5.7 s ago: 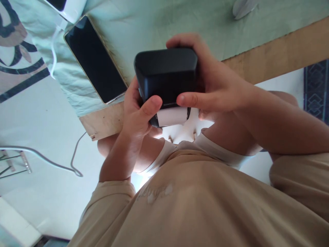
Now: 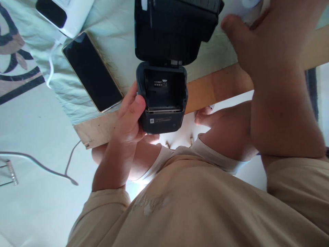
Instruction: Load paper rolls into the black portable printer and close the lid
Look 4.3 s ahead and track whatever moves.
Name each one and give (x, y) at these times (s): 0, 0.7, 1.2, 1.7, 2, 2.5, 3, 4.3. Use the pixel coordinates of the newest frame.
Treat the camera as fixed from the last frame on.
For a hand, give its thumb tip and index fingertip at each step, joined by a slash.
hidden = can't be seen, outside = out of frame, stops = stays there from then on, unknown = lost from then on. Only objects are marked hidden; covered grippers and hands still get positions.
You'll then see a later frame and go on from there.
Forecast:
black portable printer: hidden (157, 96) (154, 97) (150, 78) stops
thick white paper roll: (248, 7) (203, 65) (188, 94) (167, 110) (160, 119) (154, 110) (160, 109) (158, 110)
right hand: (217, 33)/(230, 8) (200, 78)/(200, 66) (179, 102)/(177, 85) (174, 127)/(164, 109) (172, 125)/(160, 126) (175, 112)/(172, 105) (182, 112)/(185, 95) (167, 137)/(163, 117)

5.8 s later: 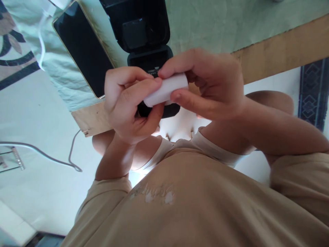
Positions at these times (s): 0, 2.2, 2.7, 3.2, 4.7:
black portable printer: (152, 62) (160, 71) (156, 66) (154, 75) (155, 49)
thick white paper roll: (166, 90) hidden outside (171, 45) (163, 75)
left hand: (170, 105)/(162, 82) (147, 72)/(137, 47) (150, 67)/(130, 39) (154, 71)/(129, 37) (164, 80)/(132, 39)

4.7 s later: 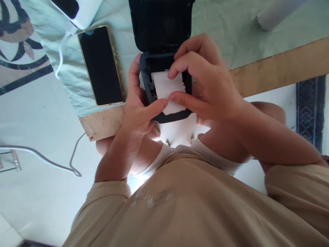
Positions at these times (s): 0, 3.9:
black portable printer: (163, 69) (168, 75)
left hand: (170, 95)/(144, 59) (149, 76)/(154, 71)
right hand: (169, 97)/(167, 80) (191, 14)/(173, 63)

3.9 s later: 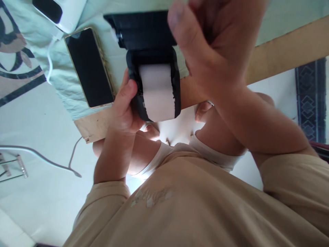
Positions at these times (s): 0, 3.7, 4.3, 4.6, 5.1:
black portable printer: (153, 72) (159, 97) (159, 95) (156, 73) (155, 72)
thin white paper roll: hidden hidden (158, 80) (157, 92) (159, 93)
thick white paper roll: (156, 86) (206, 25) stops
left hand: (134, 74)/(141, 69) (143, 78)/(146, 75) (147, 82)/(148, 68) (148, 86)/(145, 71) (163, 102)/(148, 74)

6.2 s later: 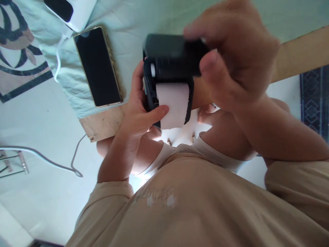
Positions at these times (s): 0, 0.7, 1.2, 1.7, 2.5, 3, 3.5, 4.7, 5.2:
black portable printer: (170, 75) (164, 88) (163, 87) (160, 87) (164, 86) (166, 84) (166, 71) (166, 88) (166, 88)
thin white paper roll: (172, 102) (170, 119) (169, 117) (167, 121) (167, 115) (167, 112) (169, 94) hidden outside
left hand: (170, 105)/(148, 61) (150, 93)/(154, 72) (153, 94)/(154, 71) (126, 80)/(141, 53) (136, 74)/(152, 73) (120, 63)/(156, 72) (144, 77)/(154, 79) (149, 76)/(161, 80) (148, 78)/(160, 78)

